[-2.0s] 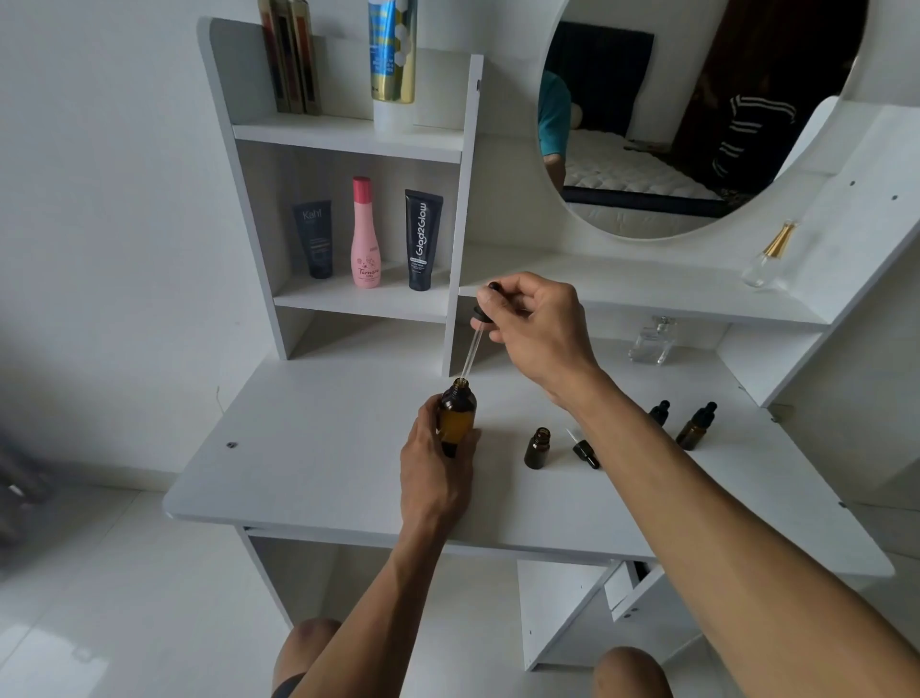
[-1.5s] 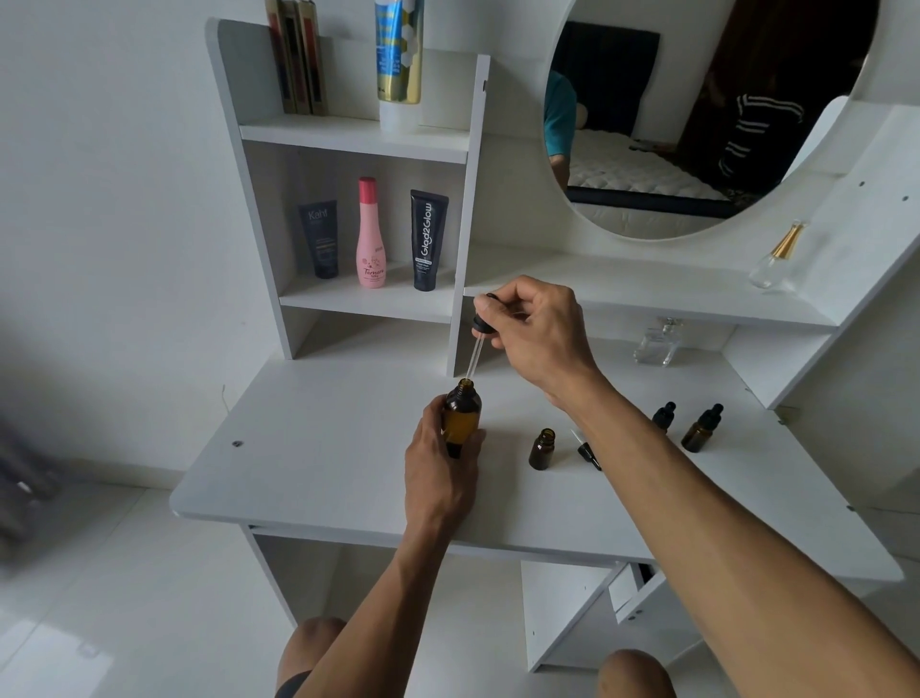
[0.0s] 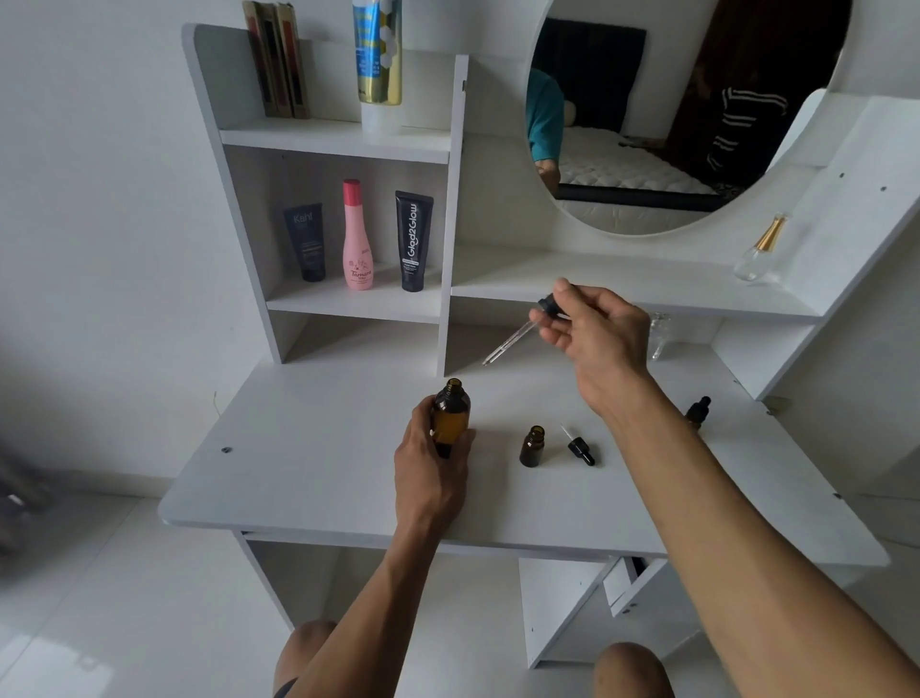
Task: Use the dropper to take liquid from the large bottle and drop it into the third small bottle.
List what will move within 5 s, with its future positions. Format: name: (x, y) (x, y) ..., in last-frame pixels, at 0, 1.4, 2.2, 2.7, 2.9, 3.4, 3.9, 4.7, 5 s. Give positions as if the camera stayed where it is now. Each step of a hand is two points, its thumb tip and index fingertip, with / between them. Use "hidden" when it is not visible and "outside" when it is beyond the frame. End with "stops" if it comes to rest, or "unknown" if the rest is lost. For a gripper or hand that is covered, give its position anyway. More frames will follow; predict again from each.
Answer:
large glass dropper with black cap: (528, 325) (583, 390) (580, 387) (579, 386) (580, 386) (583, 376) (514, 329) (485, 336) (475, 340)
right hand: (555, 283)/(556, 293) (602, 356)/(603, 366) (597, 351)/(602, 364) (594, 348)/(600, 360) (593, 349)/(599, 363) (598, 340)/(601, 350) (536, 288)/(537, 290) (494, 292)/(497, 305) (474, 299)/(482, 312)

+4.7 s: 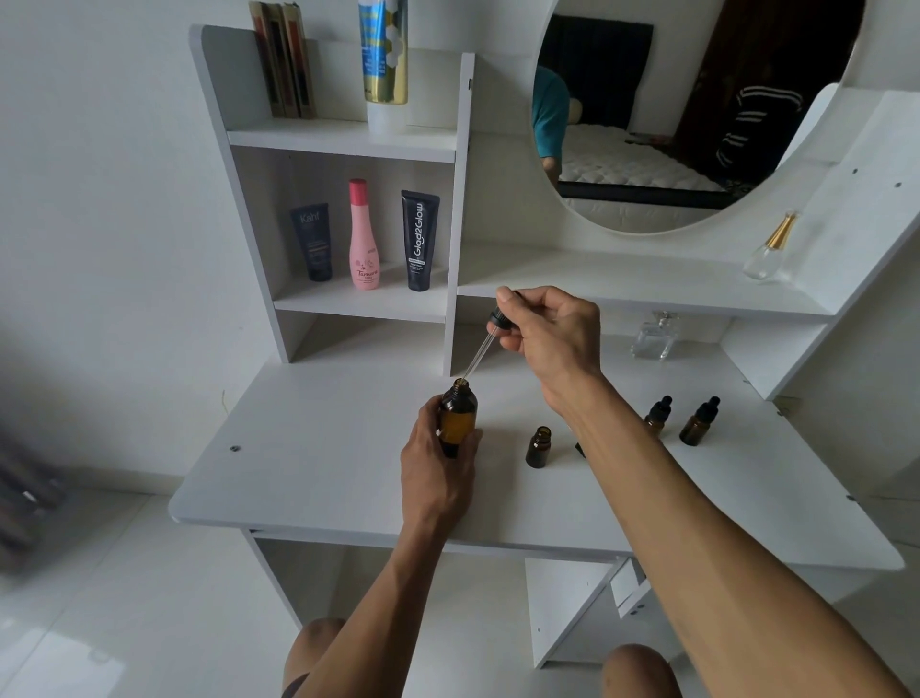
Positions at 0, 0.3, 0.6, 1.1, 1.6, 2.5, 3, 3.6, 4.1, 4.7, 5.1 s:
large glass dropper with black cap: (492, 335) (481, 340) (467, 354) (461, 368) (468, 354) (581, 350) (594, 394) (591, 394) (593, 395) (593, 391) (573, 350)
right hand: (501, 291)/(504, 304) (481, 299)/(488, 312) (461, 321)/(467, 333) (455, 338)/(462, 349) (463, 321)/(470, 329) (604, 307)/(610, 318) (615, 359)/(618, 368) (612, 360)/(618, 372) (613, 359)/(619, 371) (613, 358)/(617, 369) (600, 314)/(602, 325)

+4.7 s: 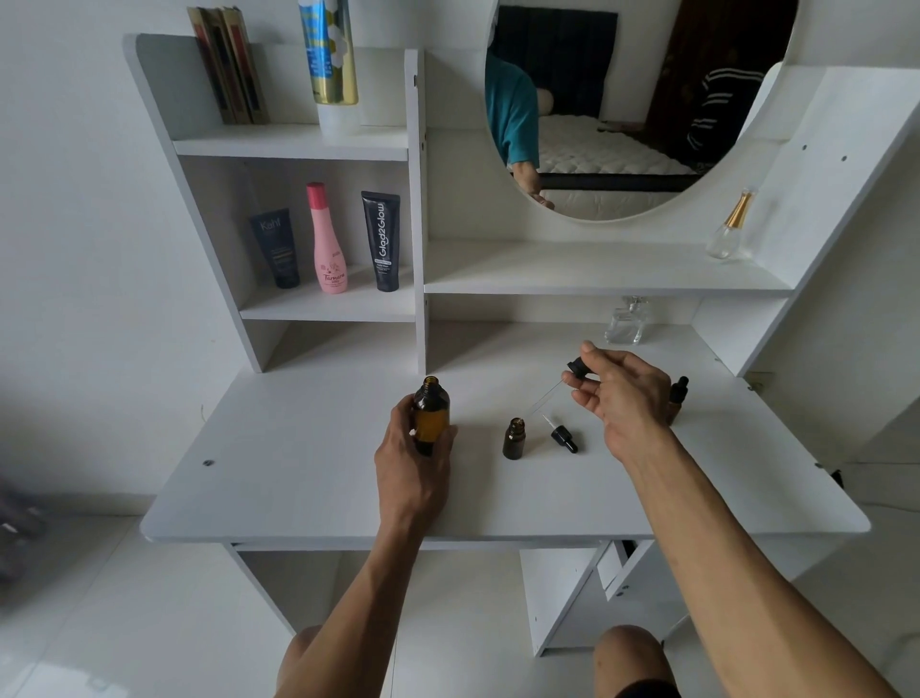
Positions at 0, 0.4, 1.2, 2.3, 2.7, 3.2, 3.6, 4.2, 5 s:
large glass dropper with black cap: (562, 380) (537, 341) (448, 328) (432, 360) (440, 341) (489, 318) (559, 357) (564, 380) (562, 382)
right hand: (579, 346)/(583, 356) (561, 303)/(564, 314) (448, 284)/(456, 295) (421, 332)/(433, 343) (432, 306)/(442, 315) (501, 274)/(507, 284) (581, 319)/(585, 329) (582, 344)/(587, 354) (579, 344)/(584, 357)

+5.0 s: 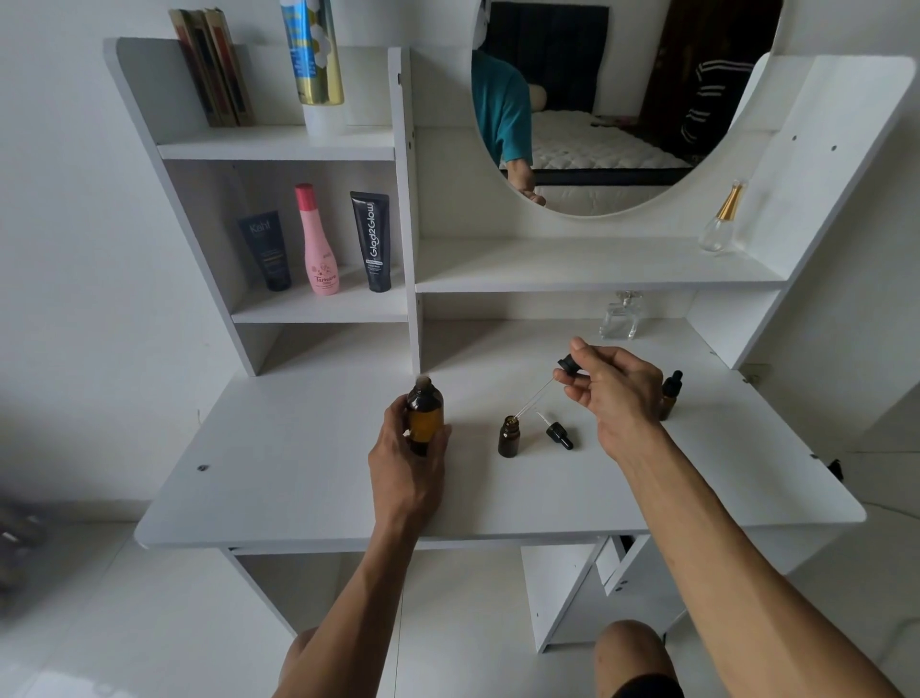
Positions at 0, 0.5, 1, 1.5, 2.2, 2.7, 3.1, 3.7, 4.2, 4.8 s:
large glass dropper with black cap: (555, 379) (553, 377) (554, 376) (553, 376) (552, 375) (552, 374) (544, 357) (466, 318) (432, 336) (424, 381)
right hand: (572, 340)/(576, 353) (569, 338)/(574, 351) (569, 336)/(574, 349) (568, 337)/(572, 350) (565, 335)/(570, 349) (562, 334)/(570, 346) (562, 318)/(568, 331) (474, 274)/(482, 286) (420, 298)/(434, 306) (407, 371)/(417, 365)

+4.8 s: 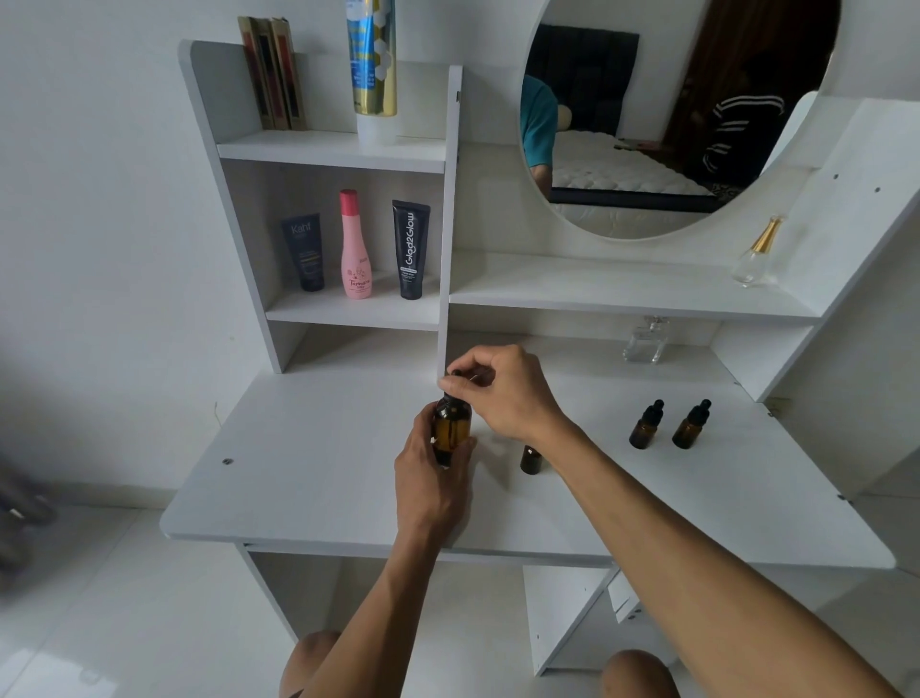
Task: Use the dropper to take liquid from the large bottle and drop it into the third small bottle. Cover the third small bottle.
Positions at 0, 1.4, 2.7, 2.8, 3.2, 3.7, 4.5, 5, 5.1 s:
small black dropper cap: hidden (582, 447) (566, 408) (563, 407) (542, 423) (544, 423) (545, 422) stops
left hand: (471, 435)/(443, 401) (476, 450)/(421, 416) (550, 455)/(529, 425) (549, 456)/(532, 430) (550, 451)/(539, 445) (555, 443)/(541, 437) stops
right hand: (440, 380)/(449, 375) (573, 448)/(584, 428) (563, 414)/(554, 406) (562, 415)/(549, 408) (543, 434)/(531, 417) (544, 433)/(535, 410) (540, 429)/(536, 411) (541, 429)/(540, 413) (540, 426)/(544, 414)

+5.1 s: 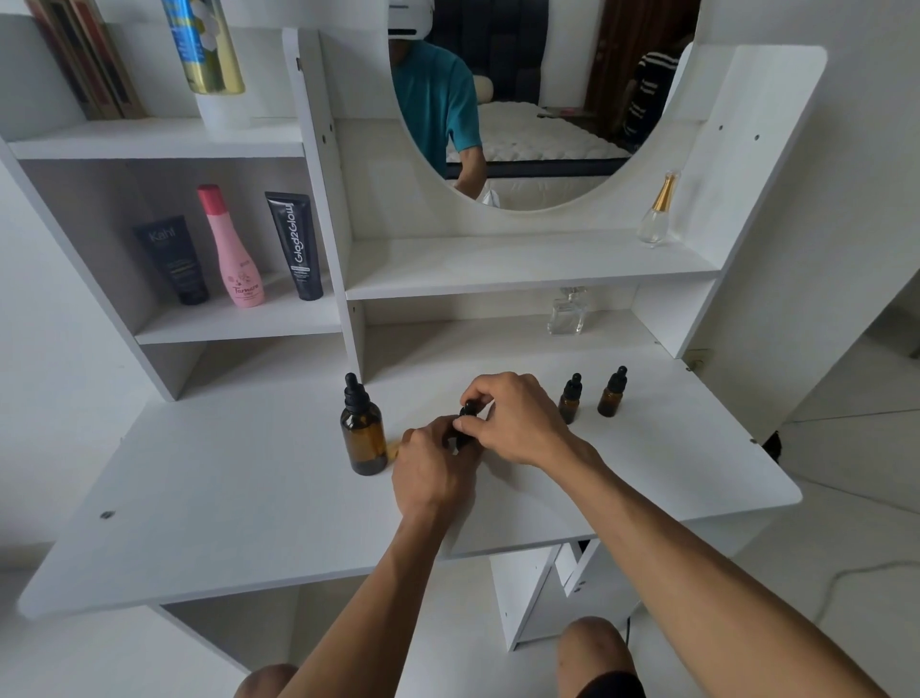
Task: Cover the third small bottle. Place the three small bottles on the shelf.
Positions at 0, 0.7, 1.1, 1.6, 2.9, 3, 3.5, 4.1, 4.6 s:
small amber bottle: (460, 438) (462, 435) (461, 435) (486, 394) (384, 256) stops
small black dropper cap: (469, 410) (470, 409) (470, 409) (493, 368) (381, 229) stops
small amber bottle with black dropper cap: (569, 399) (569, 399) (569, 399) (569, 399) (569, 399) (569, 399) (569, 399) (557, 368) (429, 235)
left hand: (477, 433)/(465, 424) (476, 433)/(466, 426) (472, 434)/(464, 428) (482, 434)/(453, 408) (483, 419)/(444, 385) stops
right hand: (457, 419)/(461, 405) (462, 417)/(462, 401) (460, 419)/(466, 406) (484, 379)/(490, 370) (404, 228)/(422, 211) (452, 249)/(462, 230) (569, 382)/(578, 345) (550, 379)/(551, 347) (423, 247)/(429, 207)

